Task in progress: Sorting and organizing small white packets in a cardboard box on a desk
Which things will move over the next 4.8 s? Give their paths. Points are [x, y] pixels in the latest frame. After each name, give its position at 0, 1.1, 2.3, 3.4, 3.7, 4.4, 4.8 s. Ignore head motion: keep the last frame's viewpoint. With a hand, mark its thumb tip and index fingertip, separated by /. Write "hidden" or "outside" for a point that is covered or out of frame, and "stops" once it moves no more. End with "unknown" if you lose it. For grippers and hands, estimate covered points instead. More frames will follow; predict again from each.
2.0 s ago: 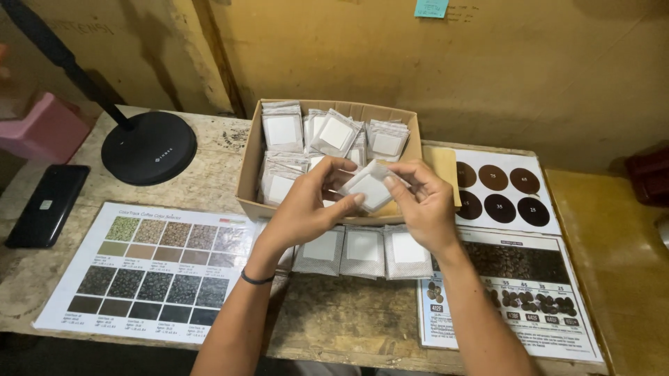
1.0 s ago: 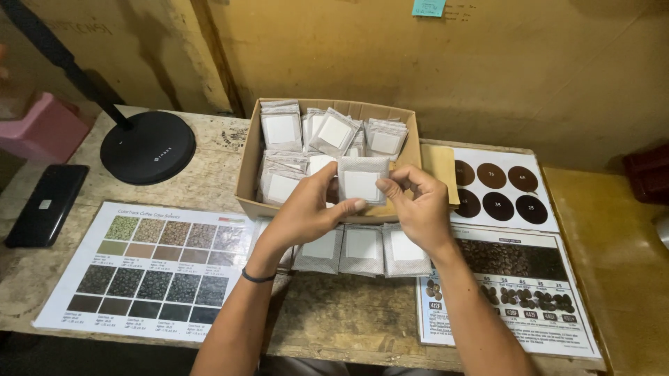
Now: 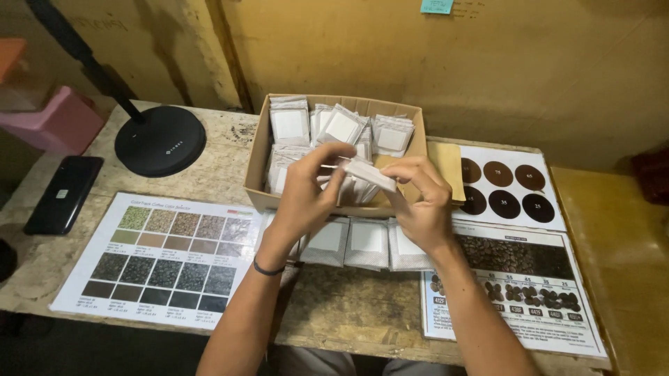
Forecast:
small white packet: [369, 174] [263, 237] [284, 233] stops
small white packet: [282, 178] [282, 178] [303, 181] [347, 164] [380, 171] [379, 181] [379, 173]
left hand: [344, 166]/[354, 151] [266, 227]/[252, 219] [297, 176]/[301, 163] [333, 147]/[325, 139] [376, 178]/[366, 153] [381, 195]/[373, 184] [379, 187]/[369, 182]
right hand: [379, 180]/[382, 174] [339, 210]/[333, 211] [379, 185]/[396, 202] [380, 181]/[383, 178] [397, 170]/[396, 172] [393, 168]/[394, 160] [378, 184]/[390, 168]

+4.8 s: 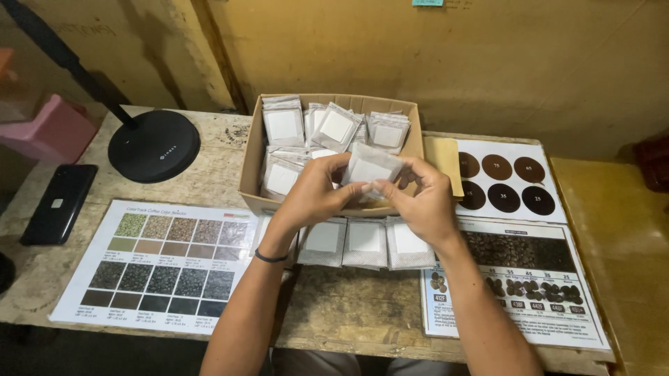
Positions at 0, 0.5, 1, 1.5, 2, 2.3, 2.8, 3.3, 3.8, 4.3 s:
small white packet: [371, 171] [373, 177] [340, 222] [264, 248] [269, 242] [273, 238] [278, 242] stops
small white packet: [281, 178] [281, 178] [281, 178] [281, 178] [281, 178] [281, 178] [286, 179] [291, 180] [350, 174] [377, 175]
left hand: [372, 187]/[361, 181] [354, 177]/[355, 157] [329, 205]/[311, 181] [264, 228]/[256, 220] [282, 237]/[280, 232] [283, 240]/[283, 235] [294, 184]/[297, 173] [277, 180]/[280, 162] [346, 167]/[338, 161] [361, 166]/[357, 179]
right hand: [370, 183]/[382, 167] [373, 183]/[378, 171] [364, 204]/[355, 196] [368, 196]/[353, 196] [370, 185]/[359, 186] [372, 184]/[371, 183] [378, 177]/[369, 176] [377, 180]/[369, 178] [371, 178]/[371, 175] [387, 169]/[389, 160]

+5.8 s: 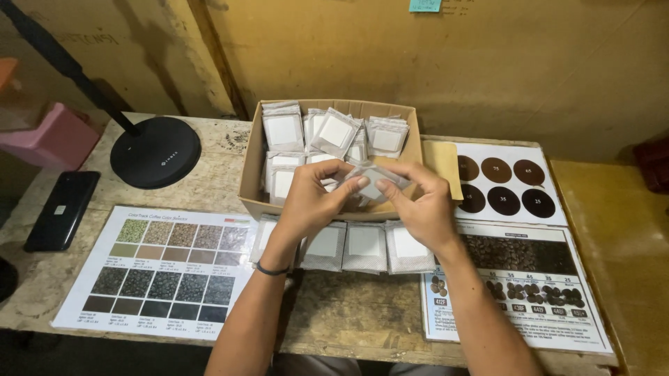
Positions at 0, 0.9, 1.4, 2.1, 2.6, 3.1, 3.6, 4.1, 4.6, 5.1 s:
small white packet: [371, 182] [306, 226] [280, 237] [285, 235] hidden hidden hidden [264, 239] stops
small white packet: [334, 132] [334, 132] [334, 132] [334, 132] [334, 132] [334, 132] [343, 131] [362, 144] [377, 178] [375, 177]
left hand: [368, 183]/[366, 179] [289, 218]/[287, 216] [262, 230]/[252, 226] [282, 247]/[277, 234] [314, 202]/[304, 196] [336, 152]/[317, 133] [342, 147]/[322, 130] [362, 149]/[356, 141] [371, 173]/[373, 169] [375, 178]/[374, 170]
right hand: [374, 181]/[376, 168] [375, 181]/[381, 186] [368, 185]/[374, 192] [365, 187]/[369, 194] [370, 190]/[364, 189] [367, 196]/[364, 194] [367, 196]/[362, 194] [389, 174]/[393, 155] [384, 174]/[390, 177] [386, 174]/[391, 172]

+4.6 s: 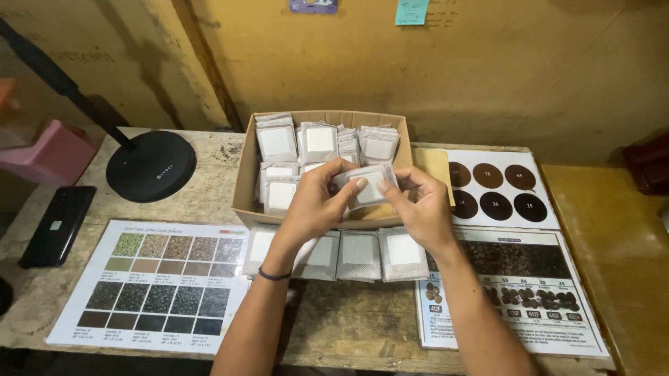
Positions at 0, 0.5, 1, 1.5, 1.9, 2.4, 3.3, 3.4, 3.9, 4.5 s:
small white packet: [368, 186] [366, 186] [380, 179] [409, 243] [401, 247] stops
small white packet: [320, 174] [320, 174] [320, 174] [320, 174] [320, 174] [320, 174] [320, 174] [320, 174] [319, 174] [338, 168]
left hand: [362, 182]/[363, 177] [365, 186]/[364, 178] [371, 186]/[367, 181] [379, 194]/[375, 192] [382, 208]/[376, 201] [383, 204]/[373, 202] [317, 185]/[321, 170] [315, 187]/[320, 173] [299, 189]/[299, 167] [316, 161]/[302, 156]
right hand: [374, 182]/[380, 184] [376, 182]/[381, 180] [389, 172]/[412, 152] [413, 241]/[424, 232] [410, 246]/[415, 240] [404, 250]/[399, 242] [379, 178]/[370, 172] [358, 185]/[354, 182] [330, 183]/[336, 185] [344, 169]/[347, 167]

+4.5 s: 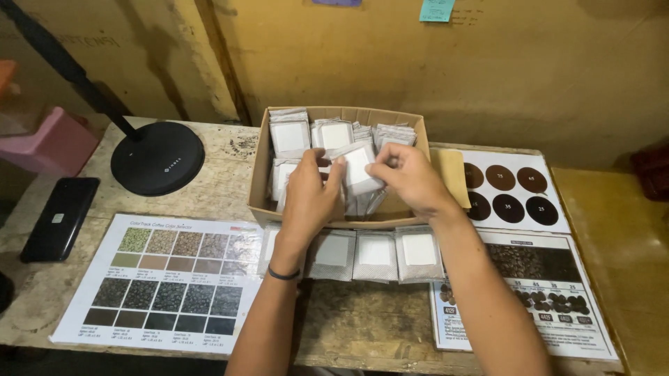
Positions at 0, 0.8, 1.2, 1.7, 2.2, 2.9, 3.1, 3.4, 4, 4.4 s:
small white packet: [359, 168] [386, 185] [379, 187] [393, 190] [397, 189] [400, 191] [399, 195] [403, 204] [376, 255] [383, 256]
left hand: [339, 161]/[322, 154] [366, 163]/[370, 181] [357, 172]/[361, 166] [382, 183]/[388, 177] [401, 195]/[397, 189] [388, 187]/[382, 188] [388, 187]/[383, 188] [392, 209]/[385, 199] [369, 261]/[355, 249] [372, 260]/[358, 244]
right hand: [366, 170]/[369, 167] [405, 182]/[412, 154] [384, 212]/[387, 190] [406, 181]/[406, 175] [393, 184]/[402, 184] [397, 191]/[401, 184] [404, 191]/[406, 191] [405, 212]/[413, 196] [398, 207]/[398, 201] [396, 206]/[397, 202]

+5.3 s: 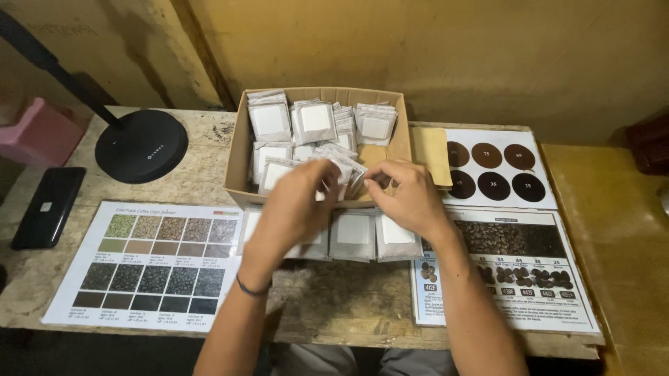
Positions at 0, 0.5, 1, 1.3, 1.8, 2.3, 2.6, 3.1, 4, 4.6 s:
small white packet: [323, 183] [326, 182] [347, 168] [352, 170] [362, 166] [362, 170] [362, 170] [360, 161] [365, 172] [392, 180]
left hand: [337, 197]/[334, 186] [322, 195]/[316, 164] [354, 154]/[346, 158] [353, 149]/[352, 151] [358, 168]/[359, 163] [355, 165]/[352, 172] [355, 174]/[352, 172] [365, 178]/[360, 162] [356, 174]/[358, 165] [373, 175]/[369, 166]
right hand: [367, 182]/[364, 181] [370, 181]/[367, 180] [367, 172]/[365, 152] [369, 174]/[360, 163] [371, 163]/[375, 154] [379, 160]/[381, 159] [378, 158]/[383, 162] [375, 168]/[387, 177] [378, 171]/[382, 169] [399, 179]/[405, 184]

